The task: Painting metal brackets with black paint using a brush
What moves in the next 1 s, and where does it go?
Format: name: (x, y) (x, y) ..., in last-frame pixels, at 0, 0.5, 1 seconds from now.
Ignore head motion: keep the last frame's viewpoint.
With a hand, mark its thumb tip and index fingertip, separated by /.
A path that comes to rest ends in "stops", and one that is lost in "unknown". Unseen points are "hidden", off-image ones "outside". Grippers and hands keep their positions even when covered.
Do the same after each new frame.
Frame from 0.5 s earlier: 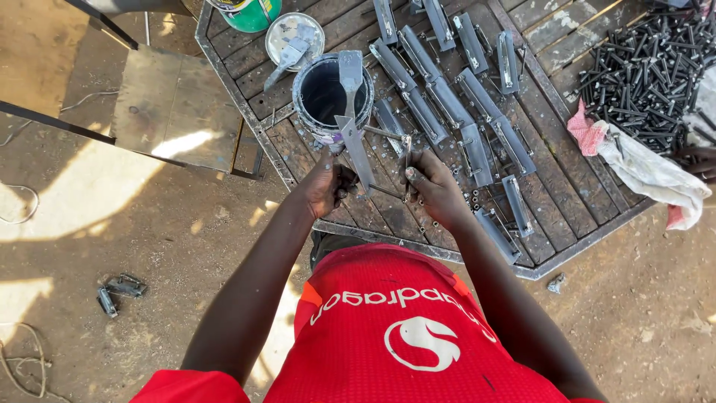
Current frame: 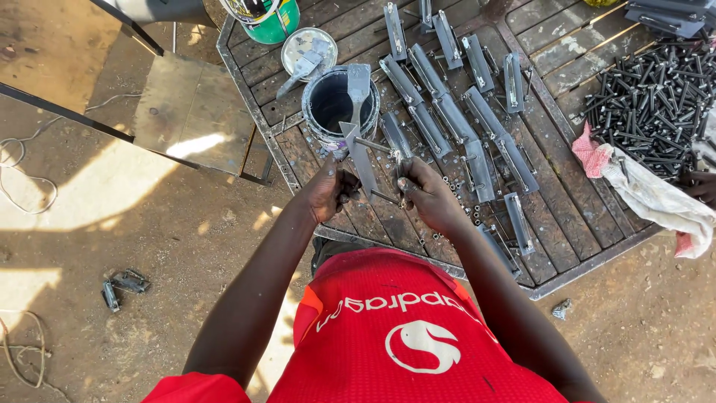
grey metal bracket with two bolts: (361, 162) (368, 165) (380, 181)
left hand: (342, 149)/(358, 184) (355, 150)/(363, 182) (355, 160)/(376, 196)
right hand: (403, 178)/(398, 178) (405, 176)/(398, 172) (395, 196)/(398, 161)

